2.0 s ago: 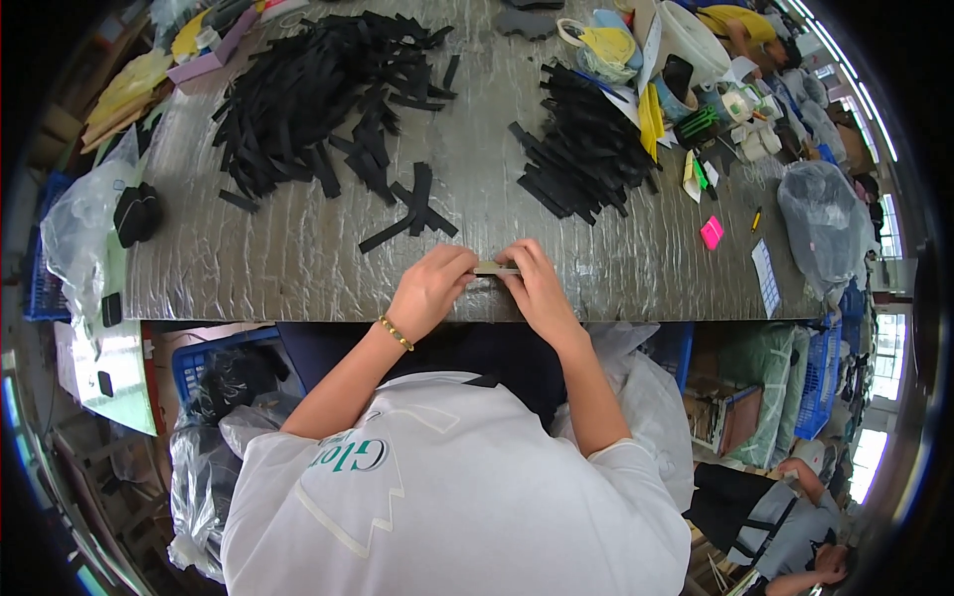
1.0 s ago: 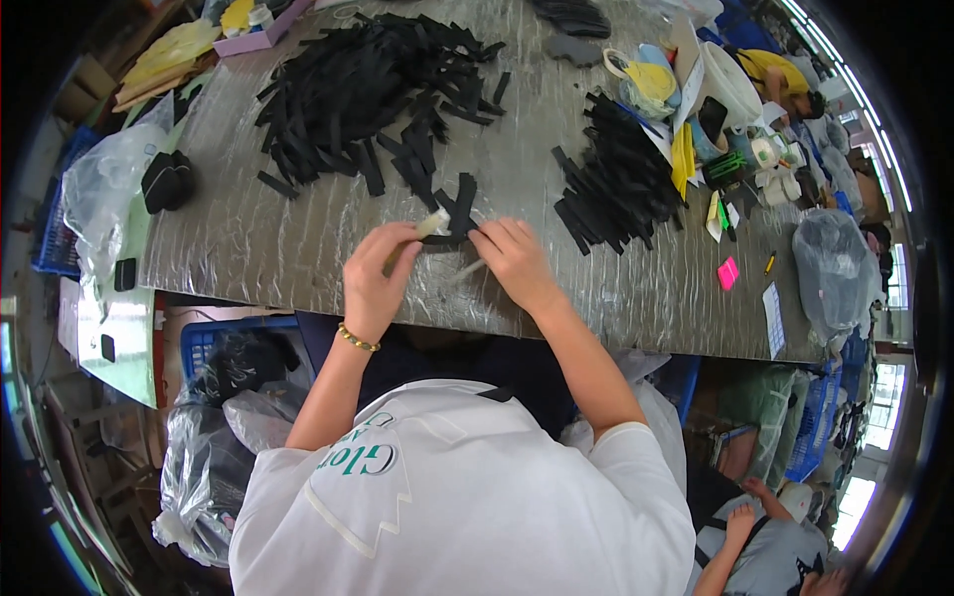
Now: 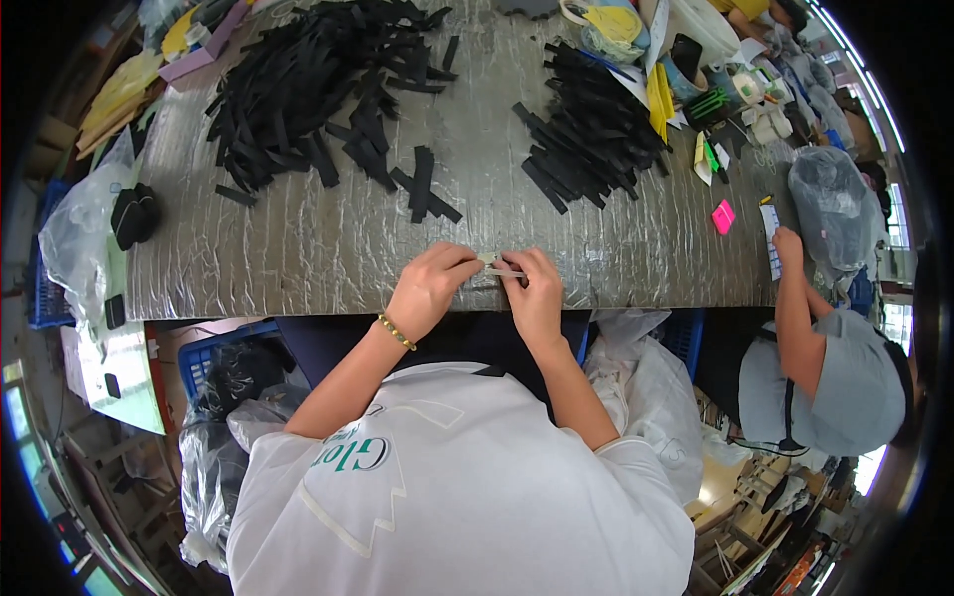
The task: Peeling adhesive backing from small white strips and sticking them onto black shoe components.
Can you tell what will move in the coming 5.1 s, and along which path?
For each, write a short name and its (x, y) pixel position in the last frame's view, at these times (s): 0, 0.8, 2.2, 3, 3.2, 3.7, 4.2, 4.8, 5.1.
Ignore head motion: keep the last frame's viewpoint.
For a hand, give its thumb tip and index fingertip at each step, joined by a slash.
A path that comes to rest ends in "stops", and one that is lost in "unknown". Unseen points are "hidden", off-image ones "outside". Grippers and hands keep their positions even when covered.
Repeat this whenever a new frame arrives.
pale yellow template strip: (486, 264) (486, 260) (483, 257) (384, 200) (371, 200) (462, 246) (483, 259) stops
thin silver marking pen: (507, 273) (545, 259) (498, 262) (464, 221) (428, 208) (498, 261) (508, 279) (546, 255) (552, 259)
black fabric strip: (499, 262) (498, 261) (490, 255) (534, 203) stops
black fabric strip: hidden hidden hidden (443, 206) (426, 198) (465, 258) (497, 263) stops
left hand: (458, 280)/(476, 264) (462, 279)/(485, 266) (464, 268)/(478, 242) (370, 226)/(365, 218) (359, 228)/(354, 220) (437, 259)/(439, 248) (459, 278)/(468, 267) (462, 280)/(485, 266) (463, 280)/(487, 266)
right hand: (496, 269)/(503, 259) (508, 255)/(508, 255) (499, 268)/(497, 252) (457, 228)/(473, 212) (425, 217)/(438, 205) (494, 263)/(496, 249) (497, 270)/(506, 265) (538, 243)/(524, 252) (516, 252)/(510, 257)

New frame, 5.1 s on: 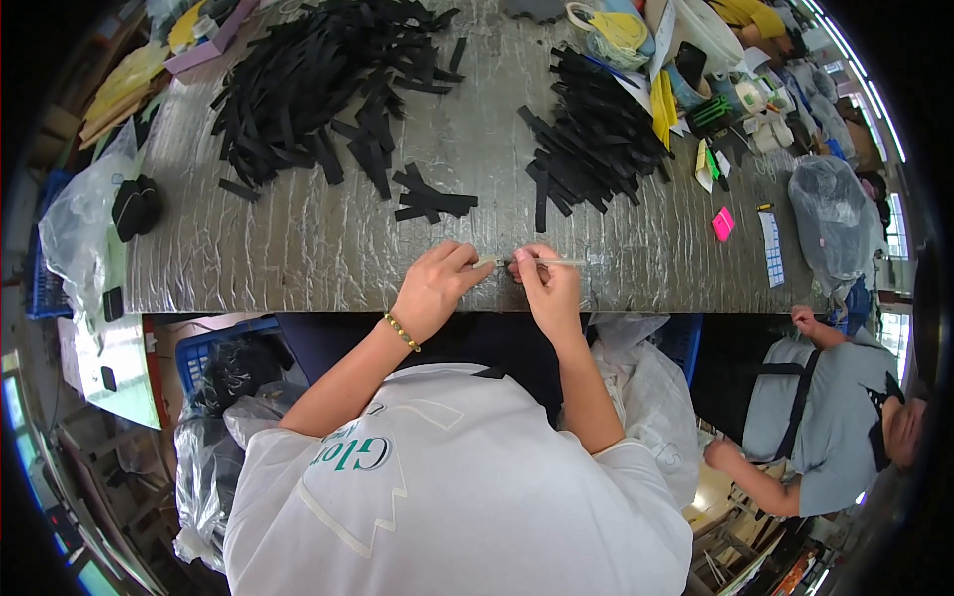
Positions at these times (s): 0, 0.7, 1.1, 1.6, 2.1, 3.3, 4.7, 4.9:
pale yellow template strip: (489, 261) (490, 264) (476, 259) (483, 260) (430, 225) (481, 261) stops
thin silver marking pen: (555, 262) (545, 269) (522, 264) (500, 264) (520, 253) (506, 281) (540, 266) (537, 265)
black fabric strip: (505, 264) (502, 269) (482, 265) (495, 257) (485, 248) (542, 196) stops
left hand: (466, 281)/(490, 267) (463, 277)/(490, 261) (461, 266)/(485, 231) (464, 268)/(481, 241) (409, 243)/(408, 230) (459, 275)/(469, 267) (464, 275)/(479, 266) (460, 270)/(482, 252)
right hand: (520, 254)/(513, 259) (513, 264)/(511, 264) (485, 264)/(486, 261) (502, 267)/(502, 254) (514, 256)/(516, 247) (493, 274)/(505, 268) (507, 259)/(506, 258) (497, 265)/(496, 264)

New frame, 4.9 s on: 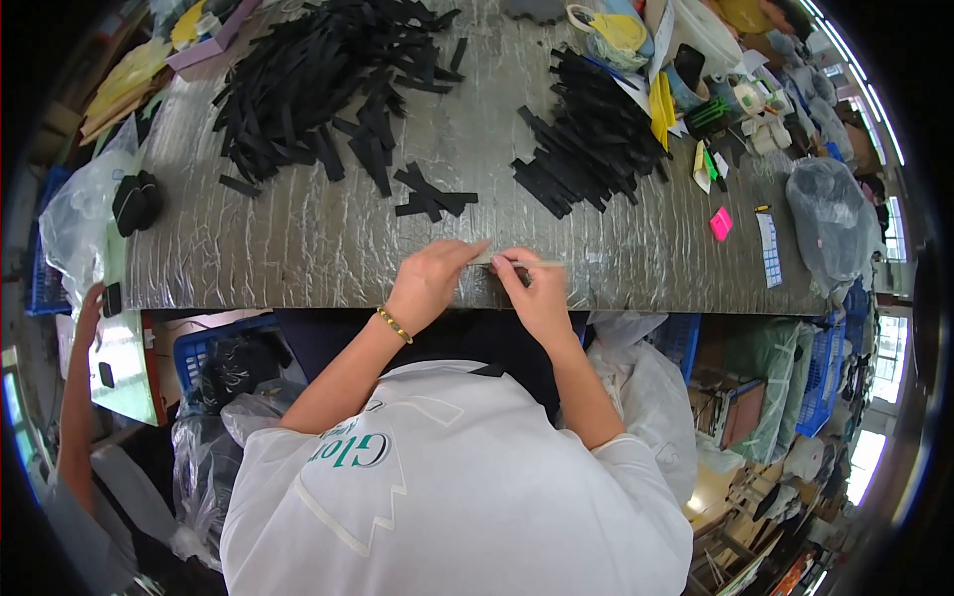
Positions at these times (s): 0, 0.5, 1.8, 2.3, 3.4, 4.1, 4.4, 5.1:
pale yellow template strip: (483, 258) (473, 255) (412, 206) (473, 254) (486, 259) (487, 258) (484, 259) (479, 253)
thin silver marking pen: (537, 264) (506, 262) (472, 226) (495, 283) (539, 259) (539, 259) (535, 263) (485, 260)
black fabric strip: (496, 264) (482, 258) (540, 205) stops
black fabric strip: hidden hidden (456, 198) (490, 262) (497, 260) (497, 260) (494, 264) (487, 255)
left hand: (460, 267)/(483, 250) (460, 264)/(481, 226) (395, 233)/(391, 224) (454, 268)/(459, 259) (458, 275)/(479, 263) (459, 273)/(480, 263) (455, 270)/(481, 249) (459, 265)/(477, 231)
right hand: (497, 263)/(496, 262) (484, 261)/(484, 260) (469, 220)/(472, 208) (492, 274)/(497, 259) (509, 254)/(504, 255) (506, 254)/(505, 254) (499, 260)/(498, 259) (498, 261)/(494, 251)

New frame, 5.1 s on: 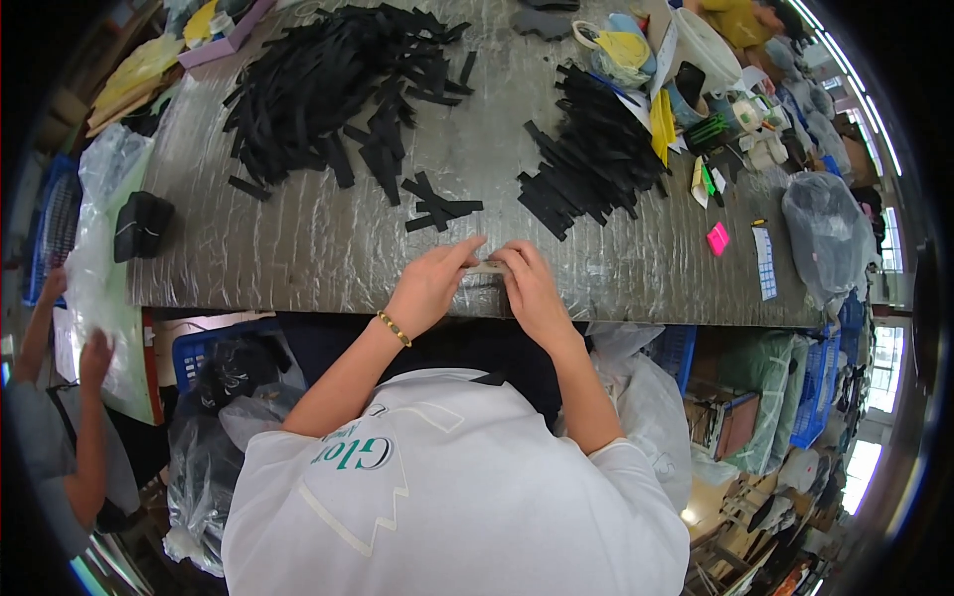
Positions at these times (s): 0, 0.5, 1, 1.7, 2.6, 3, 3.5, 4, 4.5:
pale yellow template strip: (483, 264) (433, 231) (415, 215) (477, 269) (487, 269) (486, 267) (479, 266) (477, 264) (466, 247)
thin silver marking pen: (489, 271) (501, 296) (459, 226) (498, 287) (548, 268) (541, 269) (530, 272) (486, 269) (500, 273)
black fabric strip: (492, 265) (469, 262) (537, 226) stops
black fabric strip: hidden hidden (447, 208) (495, 269) (503, 269) (500, 269) (493, 270) (486, 263) (467, 268)
left hand: (463, 275)/(481, 242) (414, 250)/(414, 239) (393, 237)/(391, 228) (455, 280)/(464, 270) (459, 285)/(482, 271) (461, 283)/(483, 271) (460, 276)/(485, 245) (461, 275)/(483, 241) (440, 261)/(442, 247)
right hand: (502, 272)/(498, 262) (497, 283)/(498, 263) (460, 222)/(467, 212) (489, 281)/(500, 268) (524, 258)/(517, 263) (506, 265)/(506, 264) (493, 271)/(491, 268) (490, 268)/(490, 259) (493, 273)/(494, 250)

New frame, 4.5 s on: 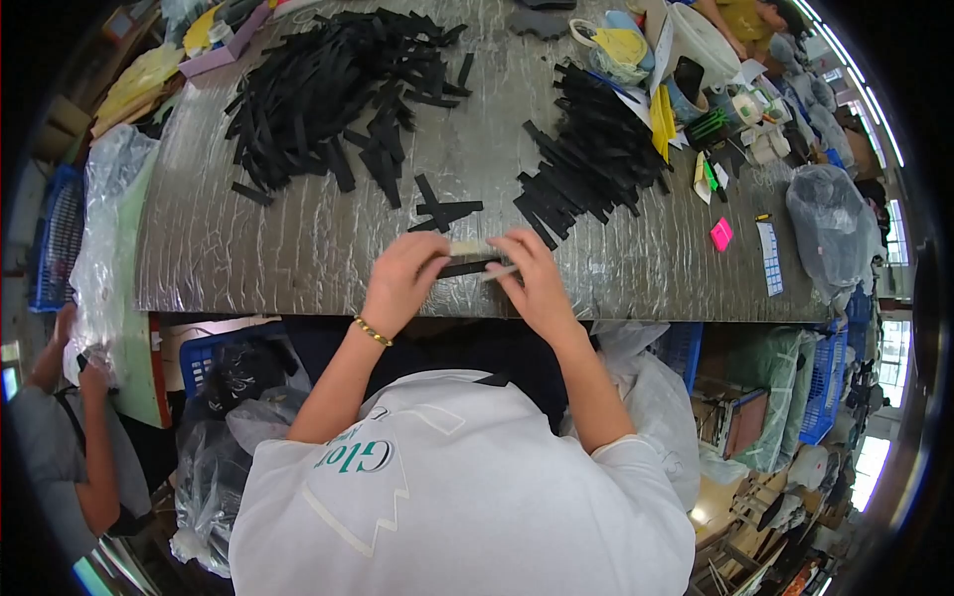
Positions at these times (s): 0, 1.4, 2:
pale yellow template strip: (467, 247) (481, 269) (487, 271)
thin silver marking pen: (501, 273) (504, 289) (542, 269)
black fabric strip: (468, 268) (530, 229) (530, 229)
black fabric strip: (431, 201) (497, 268) (503, 271)
left hand: (441, 262)/(443, 248) (460, 286)/(469, 276) (463, 286)/(480, 274)
right hand: (495, 273)/(495, 250) (493, 281)/(504, 273) (523, 261)/(516, 266)

